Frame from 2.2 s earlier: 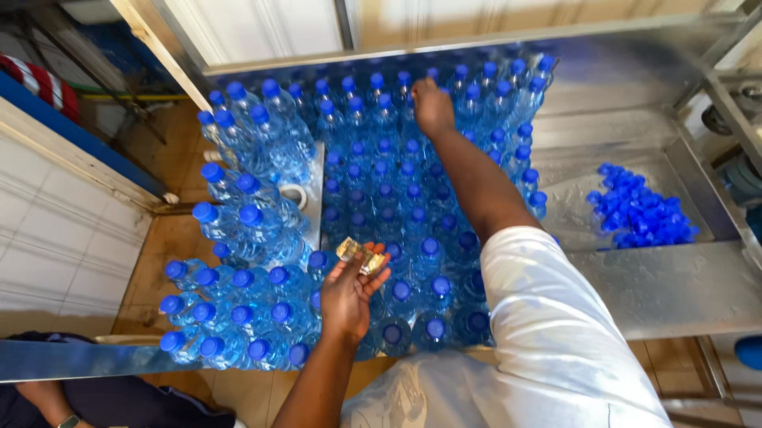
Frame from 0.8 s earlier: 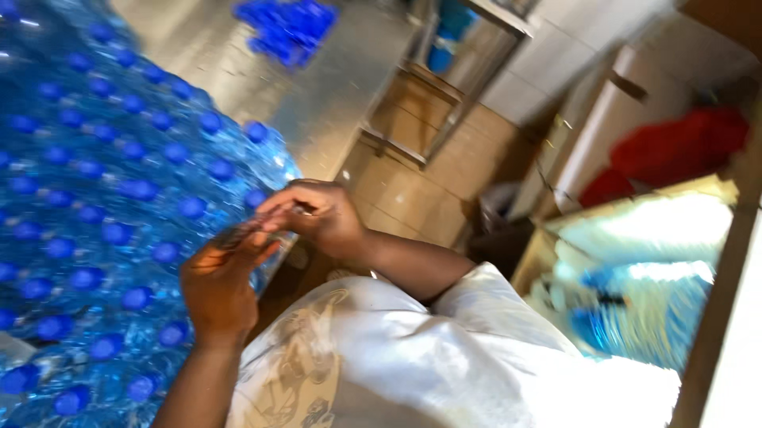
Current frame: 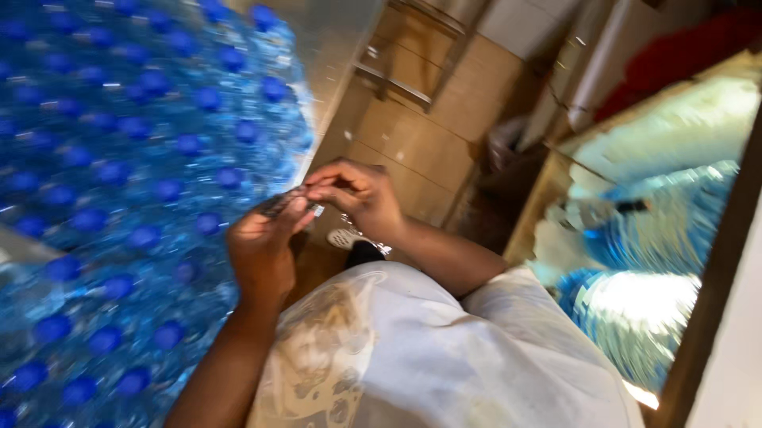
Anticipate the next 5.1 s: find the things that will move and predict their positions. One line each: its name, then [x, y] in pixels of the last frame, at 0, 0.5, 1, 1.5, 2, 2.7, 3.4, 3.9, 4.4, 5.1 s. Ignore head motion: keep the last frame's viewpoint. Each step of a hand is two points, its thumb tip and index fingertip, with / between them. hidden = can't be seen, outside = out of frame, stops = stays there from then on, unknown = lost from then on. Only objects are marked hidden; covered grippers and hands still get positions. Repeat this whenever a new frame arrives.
bundle of clear plastic cap seals: [286, 202] [164, 223] [120, 218] [95, 210] [146, 226] [147, 221] [40, 255] [46, 244] [48, 262] [55, 266]
left hand: [304, 206]/[302, 198] [188, 219]/[185, 207] [145, 211]/[145, 206] [97, 207]/[103, 193] [146, 226]/[161, 209] [146, 221]/[155, 202] [56, 251]/[50, 245] [58, 235]/[56, 226] [45, 259]/[51, 246] [56, 276]/[64, 254]
right hand: [309, 203]/[310, 187] [187, 208]/[172, 194] [151, 200]/[141, 192] outside outside outside [51, 243]/outside [41, 226]/[20, 222] outside outside

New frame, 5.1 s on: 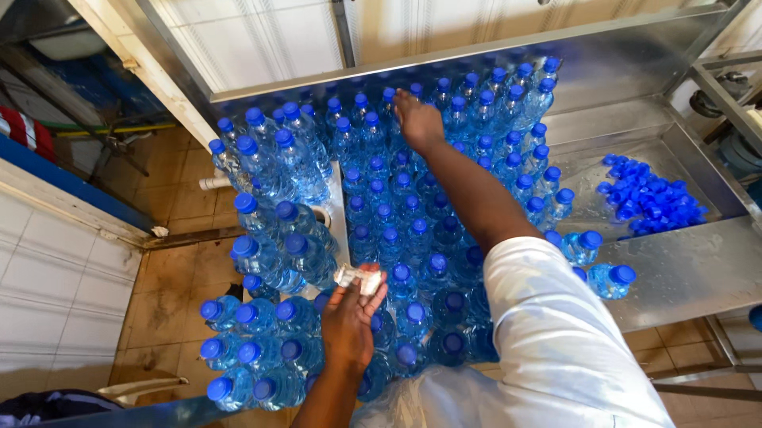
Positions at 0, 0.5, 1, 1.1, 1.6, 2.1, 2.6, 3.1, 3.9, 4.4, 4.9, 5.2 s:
bundle of clear plastic cap seals: [358, 278] [346, 280] [359, 281] [360, 280] [353, 269] [374, 282] [359, 275] [348, 266] [355, 270] [343, 272] [372, 279] [370, 279]
left hand: [356, 286]/[365, 274] [359, 277]/[356, 276] [373, 282]/[371, 276] [374, 282]/[371, 275] [360, 274]/[359, 267] [365, 278]/[382, 276] [354, 280]/[364, 272] [351, 273]/[354, 265] [357, 271]/[361, 269] [351, 271]/[355, 266] [378, 281]/[387, 277] [381, 280]/[390, 278]
right hand: [390, 109]/[389, 96] [369, 284]/[362, 259] [381, 288]/[384, 278] [380, 292]/[384, 281] [393, 265]/[372, 266] [363, 120]/[356, 118] [358, 137]/[351, 99] [353, 267]/[354, 257] [365, 268]/[362, 268] [382, 249]/[357, 244] [387, 91]/[377, 82] [374, 80]/[376, 72]

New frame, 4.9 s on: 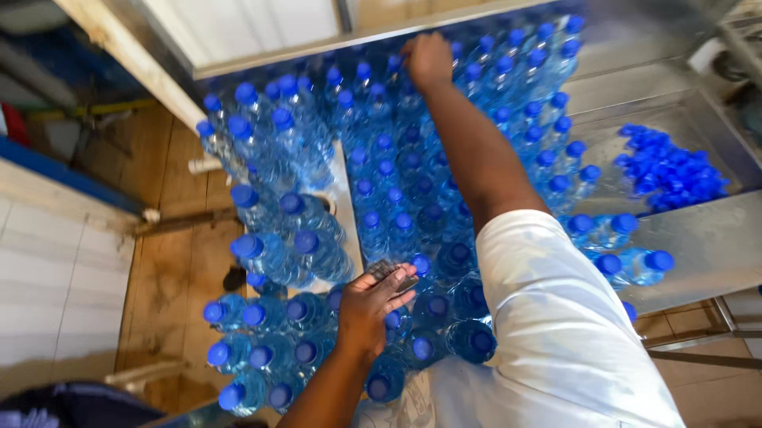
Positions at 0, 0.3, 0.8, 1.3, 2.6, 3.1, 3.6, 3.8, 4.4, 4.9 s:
bundle of clear plastic cap seals: [392, 275] [390, 274] [387, 270] [364, 261] [415, 277] [408, 275] [405, 267] [413, 275] [423, 309] [411, 312]
left hand: [400, 277]/[408, 272] [403, 277]/[411, 272] [395, 273]/[403, 268] [375, 259]/[375, 257] [431, 290]/[434, 286] [424, 283]/[429, 278] [428, 277]/[424, 272] [438, 286]/[433, 280] [432, 320]/[433, 308] [423, 325]/[423, 309]
right hand: [400, 60]/[388, 49] [383, 46]/[386, 37] [370, 76]/[373, 39] [370, 253]/[361, 226] [360, 60]/[347, 61] [332, 56]/[345, 52] [396, 204]/[392, 190] [432, 312]/[441, 280] [450, 320]/[450, 316] [434, 324]/[439, 320]

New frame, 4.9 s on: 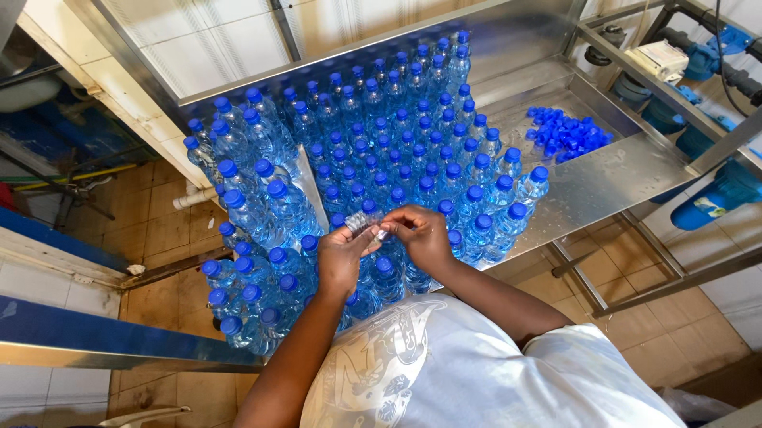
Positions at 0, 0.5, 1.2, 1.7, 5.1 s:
bundle of clear plastic cap seals: [364, 225] [342, 222] [349, 230] [328, 224] hidden
left hand: [376, 234]/[375, 227] [350, 226]/[350, 222] [351, 232]/[362, 229] [334, 228]/[333, 226] [397, 255]/[403, 247]
right hand: [382, 228]/[384, 224] [378, 216]/[356, 211] [285, 94]/[281, 94] [279, 122]/[274, 102] unknown

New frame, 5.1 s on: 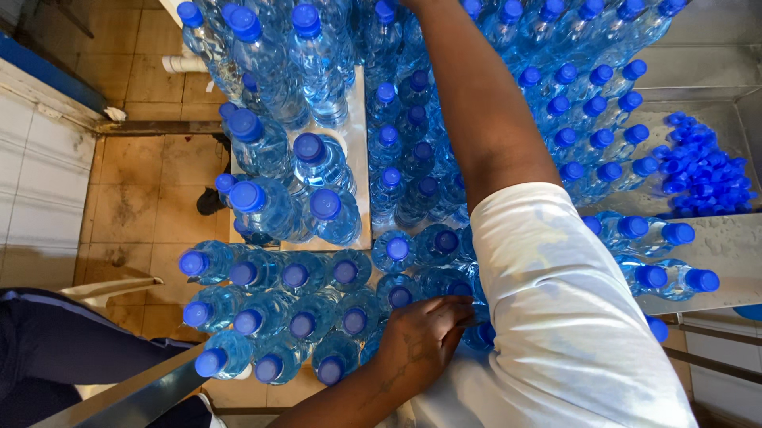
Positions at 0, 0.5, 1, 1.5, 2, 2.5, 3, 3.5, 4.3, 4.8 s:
bundle of clear plastic cap seals: hidden hidden hidden [470, 320] [475, 387] [503, 353] [463, 276] [389, 232] [389, 240] [385, 228]
left hand: [463, 328]/[476, 322] [468, 318]/[475, 308] [460, 317]/[469, 307] [489, 342]/[488, 329] [486, 403]/[483, 386] [524, 370]/[519, 356] [463, 273]/[457, 265] [403, 239]/[397, 228] [398, 246]/[394, 241] [386, 235]/[384, 232]

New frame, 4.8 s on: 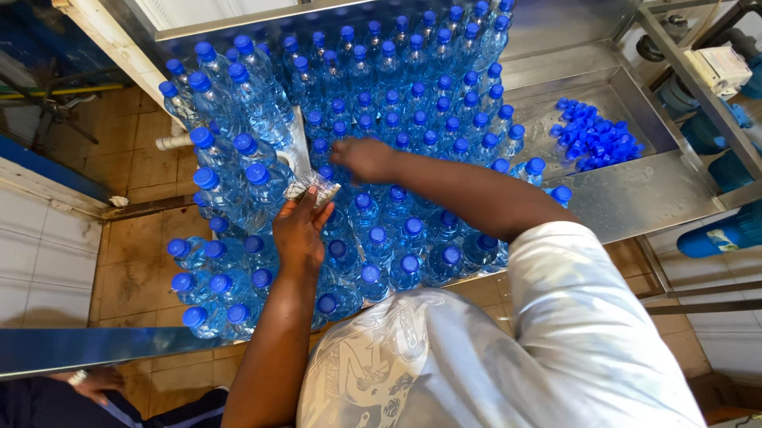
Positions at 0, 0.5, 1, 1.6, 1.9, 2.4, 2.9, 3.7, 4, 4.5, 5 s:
bundle of clear plastic cap seals: [312, 189] [312, 192] [303, 205] [296, 213] [295, 217] [304, 221] [331, 215] [418, 185] [430, 182] [470, 190] [396, 217]
left hand: [313, 192]/[314, 194] [319, 189]/[318, 192] [308, 198]/[309, 198] [303, 210]/[303, 206] [302, 217]/[303, 212] [310, 221]/[314, 215] [346, 213]/[343, 210] [426, 187]/[421, 189] [437, 185]/[431, 187] [480, 191]/[472, 191] [409, 222]/[410, 221]
right hand: [340, 190]/[325, 168] [314, 187]/[313, 181] [325, 169]/[315, 165] [312, 180]/[307, 170] [318, 181]/[309, 179] [346, 184]/[343, 155] [573, 227]/[626, 215] [638, 154]/[686, 150] [510, 159]/[508, 130] [541, 173]/[539, 153] [415, 221]/[416, 219]

